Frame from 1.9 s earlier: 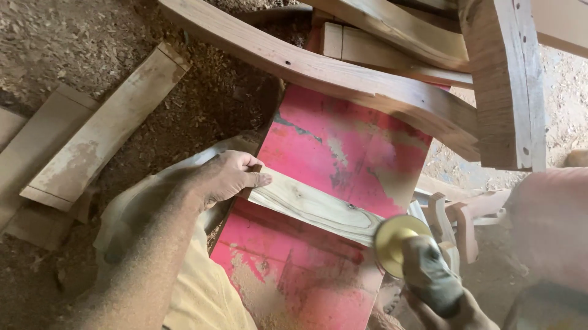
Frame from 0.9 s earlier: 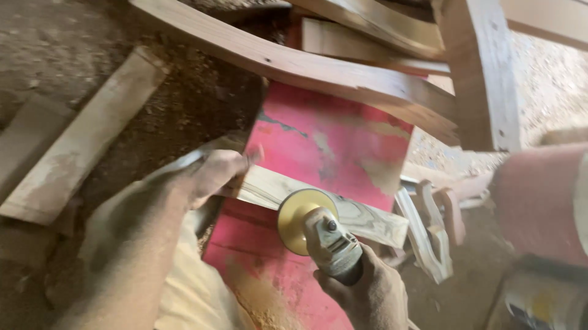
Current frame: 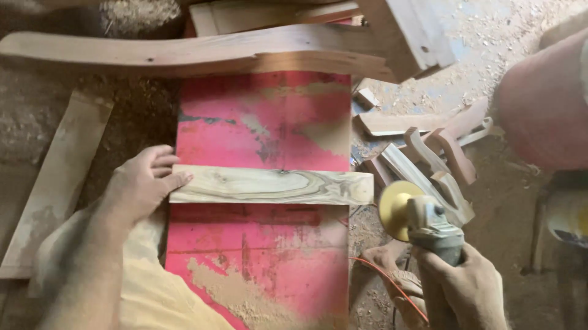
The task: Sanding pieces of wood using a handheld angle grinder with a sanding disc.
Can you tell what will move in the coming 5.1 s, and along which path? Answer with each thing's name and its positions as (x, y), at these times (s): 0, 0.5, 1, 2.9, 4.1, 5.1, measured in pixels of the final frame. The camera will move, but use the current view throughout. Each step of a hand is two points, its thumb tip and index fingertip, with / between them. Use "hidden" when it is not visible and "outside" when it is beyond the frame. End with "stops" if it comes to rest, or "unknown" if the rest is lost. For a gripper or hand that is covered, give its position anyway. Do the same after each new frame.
angle grinder with yellow sanding disc: (430, 231) (485, 266) (508, 289) hidden (230, 159) (348, 258)
pale curved wood piece with dark grain: (272, 187) (277, 184) (277, 184) (227, 183) (187, 176) (204, 173)
left hand: (191, 174)/(174, 150) (374, 237)/(373, 184) (356, 220)/(375, 172) (68, 138)/(158, 97) (48, 120)/(130, 89) (62, 133)/(126, 105)
right hand: (418, 256)/(435, 251) (486, 267)/(472, 267) (518, 290)/(496, 281) unknown

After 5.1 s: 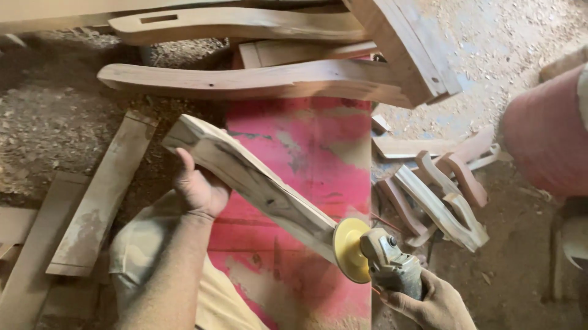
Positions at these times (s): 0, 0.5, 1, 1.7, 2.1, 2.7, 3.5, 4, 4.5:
angle grinder with yellow sanding disc: (389, 264) (443, 295) (395, 267) (283, 203) (299, 212) (370, 245) (449, 281) (501, 293) hidden
pale curved wood piece with dark grain: (259, 188) (262, 187) (269, 192) (211, 157) (224, 172) (258, 185) (287, 197) (336, 187) (319, 165)
left hand: (176, 152)/(211, 131) (190, 156)/(209, 129) (189, 143)/(224, 131) (189, 142)/(210, 134) (181, 141)/(206, 127) (177, 138)/(215, 130) (216, 152)/(204, 132) (358, 198)/(350, 181) (298, 158)/(308, 138)
right hand: (383, 293)/(393, 273) (434, 327)/(438, 308) unknown

